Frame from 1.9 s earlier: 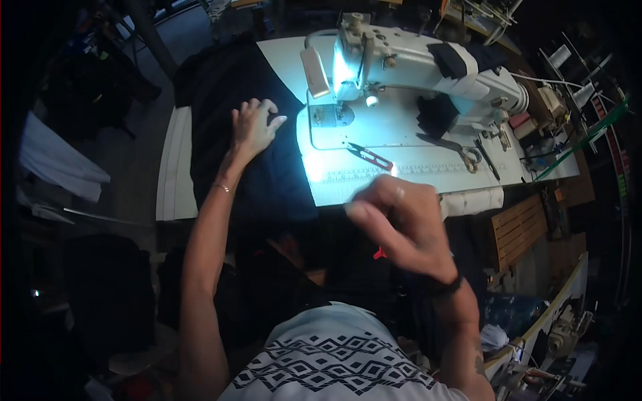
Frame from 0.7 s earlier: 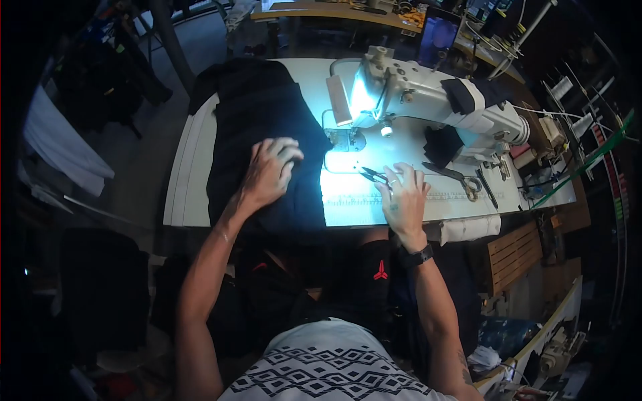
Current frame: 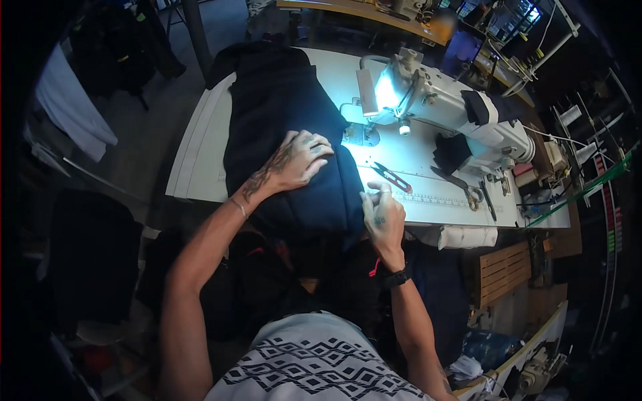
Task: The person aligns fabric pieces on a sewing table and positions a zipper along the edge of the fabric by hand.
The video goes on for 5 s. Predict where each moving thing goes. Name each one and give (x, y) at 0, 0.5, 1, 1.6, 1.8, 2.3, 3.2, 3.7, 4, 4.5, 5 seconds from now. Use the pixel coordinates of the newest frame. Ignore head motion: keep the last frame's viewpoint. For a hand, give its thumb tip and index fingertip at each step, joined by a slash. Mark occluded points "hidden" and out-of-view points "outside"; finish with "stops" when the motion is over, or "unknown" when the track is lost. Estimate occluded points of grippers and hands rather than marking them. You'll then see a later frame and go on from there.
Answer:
large dark navy fabric panel: (281, 135) (292, 124) (299, 128) (307, 127) (309, 128) (301, 129) (298, 128) (301, 128) (308, 125) (308, 127) (310, 120)
left hand: (324, 165)/(328, 154) (317, 184)/(325, 164) (339, 178)/(346, 154) (350, 178)/(354, 159) (351, 181)/(355, 162) (349, 183)/(355, 161) (336, 161)/(346, 145) (346, 139)/(356, 125) (353, 132)/(358, 127) (349, 134)/(355, 122) (353, 155)/(361, 142)
right hand: (366, 194)/(372, 188) (397, 184)/(398, 175) (334, 218)/(349, 196) (377, 220)/(373, 202) (375, 223)/(367, 202) (360, 182)/(360, 165) (358, 182)/(358, 161) (363, 174)/(361, 153) (363, 170)/(365, 150) (364, 169)/(365, 147) (364, 169)/(370, 149)

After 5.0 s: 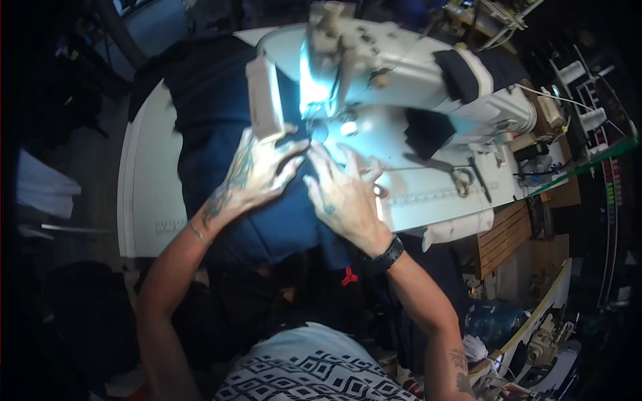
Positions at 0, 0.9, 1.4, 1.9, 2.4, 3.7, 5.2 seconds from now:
left hand: (294, 164)/(303, 144) (296, 166)/(302, 144) (294, 168)/(303, 143) (293, 128)/(294, 120) (291, 129)/(294, 115) (294, 120)/(291, 121) (299, 166)/(305, 144)
right hand: (310, 181)/(315, 152) (532, 96)/(523, 94) (300, 182)/(302, 160) (314, 183)/(313, 154) (314, 184)/(312, 156) (318, 180)/(313, 151) (322, 183)/(317, 155)

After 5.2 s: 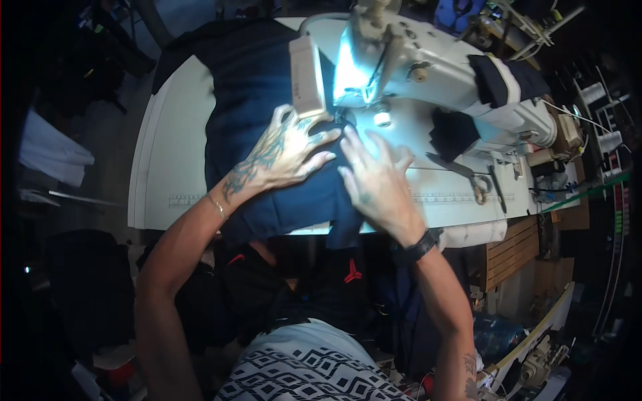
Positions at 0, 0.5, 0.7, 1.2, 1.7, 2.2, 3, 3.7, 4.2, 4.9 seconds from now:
large dark navy fabric panel: (259, 110) (270, 121) (269, 127) (271, 134) (262, 131) (264, 132) (261, 122) (261, 118) (260, 109) (269, 112)
left hand: (326, 153)/(334, 133) (327, 190)/(334, 176) (323, 219)/(336, 203) (322, 263)/(332, 249) (325, 159)/(335, 142) (322, 165)/(336, 146) (322, 156)/(336, 137) (324, 170)/(334, 152) (324, 158)/(333, 140) (318, 166)/(333, 155)
right hand: (347, 172)/(345, 144) (362, 220)/(350, 202) (363, 228)/(354, 215) (341, 218)/(337, 205) (348, 225)/(340, 207) (346, 230)/(340, 211) (348, 221)/(341, 202) (347, 217)/(342, 195) (346, 203)/(341, 183) (341, 198)/(341, 180)

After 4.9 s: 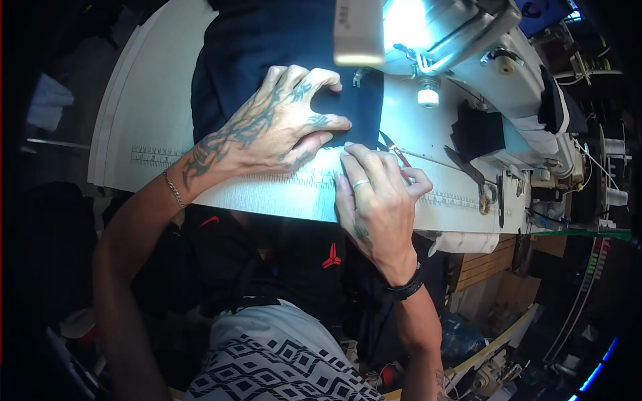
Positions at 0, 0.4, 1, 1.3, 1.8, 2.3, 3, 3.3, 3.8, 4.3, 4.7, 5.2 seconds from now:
large dark navy fabric panel: (271, 55) (276, 53) (270, 31) (271, 20) (275, 14) (261, 8) (252, 7) (247, 7) (207, 18) (195, 24) (198, 22) (179, 72)
red thread snips: (395, 151) (395, 151) (395, 151) (395, 151) (395, 151) (395, 151) (395, 151) (395, 151) (387, 164) (301, 84) (320, 88) (416, 161)
sewing machine handwheel: hidden hidden hidden hidden (552, 181) (579, 166) (562, 147) (559, 152) (557, 157) stops
left hand: (320, 135)/(341, 124) (330, 130)/(341, 119) (330, 116)/(339, 113) (318, 68)/(322, 64) (352, 62)/(349, 59) (350, 73)/(347, 48) (336, 77)/(338, 47) (343, 60)/(337, 49) outside/(256, 9) (255, 8)/(252, 15) (263, 43)/(262, 47) (235, 103)/(230, 92)
right hand: (340, 180)/(346, 158) (343, 172)/(345, 148) (345, 157)/(350, 135) (344, 136)/(350, 119) (570, 192)/(566, 182) (553, 266)/(571, 217) (571, 171)/(559, 155) (575, 166)/(570, 156) (390, 176)/(396, 158) (295, 101)/(310, 74) (324, 97)/(336, 86) (428, 163)/(414, 154)

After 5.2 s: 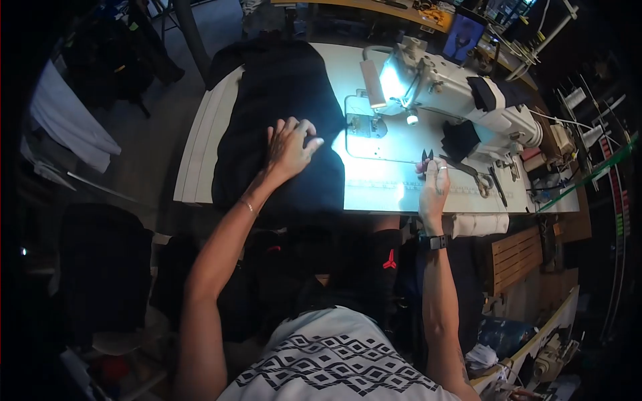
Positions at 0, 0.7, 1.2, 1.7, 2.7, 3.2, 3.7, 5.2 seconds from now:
large dark navy fabric panel: (278, 118) (288, 125) (287, 124) (294, 124) (279, 128) (280, 116) (284, 126) (289, 135)
red thread snips: (426, 162) (366, 158) (368, 165) (368, 162) (416, 172) (432, 176) stops
white cloth flap: (480, 225) (480, 225) (480, 225) (480, 225) (480, 225) (480, 225) (480, 225) (491, 210)
left hand: (315, 138)/(311, 132) (331, 155)/(323, 154) (352, 171)/(354, 162) (353, 160)/(352, 157) (307, 115)/(308, 105) (334, 149)/(340, 130) (328, 141)/(331, 117) (476, 221)/(490, 215)
right hand: (432, 158)/(424, 157) (349, 160)/(359, 167) (366, 171)/(370, 171) (375, 168)/(378, 166) (404, 175)/(410, 162) (339, 208)/(339, 187) (361, 240)/(366, 218) (505, 226)/(507, 220)

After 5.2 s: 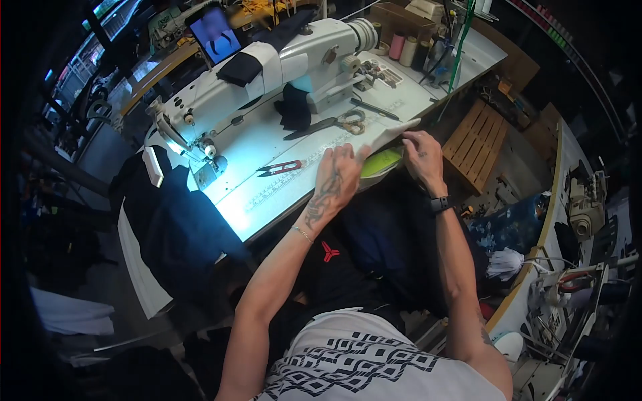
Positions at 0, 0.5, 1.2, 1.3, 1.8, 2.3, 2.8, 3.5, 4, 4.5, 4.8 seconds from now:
large dark navy fabric panel: (181, 231) (181, 231) (181, 231) (181, 231) (181, 231) (181, 231) (181, 231) (173, 217) stops
dark navy zipper: hidden hidden hidden (396, 173) (255, 266) (232, 283) (244, 254) (224, 225) (221, 223) stops
white cloth flap: (386, 138) (385, 143) (392, 152) (390, 156) stops
left hand: (358, 168)/(367, 150) (353, 157)/(354, 148) (387, 180)/(377, 149) (393, 188)/(386, 157) (218, 250)/(237, 248) (204, 266)/(217, 285) (196, 233)/(197, 227) (208, 224)/(205, 212) stops
right hand: (403, 143)/(402, 135) (409, 142)/(412, 142) (426, 141)/(431, 146) (405, 162)/(411, 166) (292, 280)/(292, 283) (264, 300)/(259, 294) (258, 274)/(259, 272) (234, 235)/(228, 221) (232, 234)/(226, 225) (230, 234)/(225, 225) (229, 230)/(222, 219)

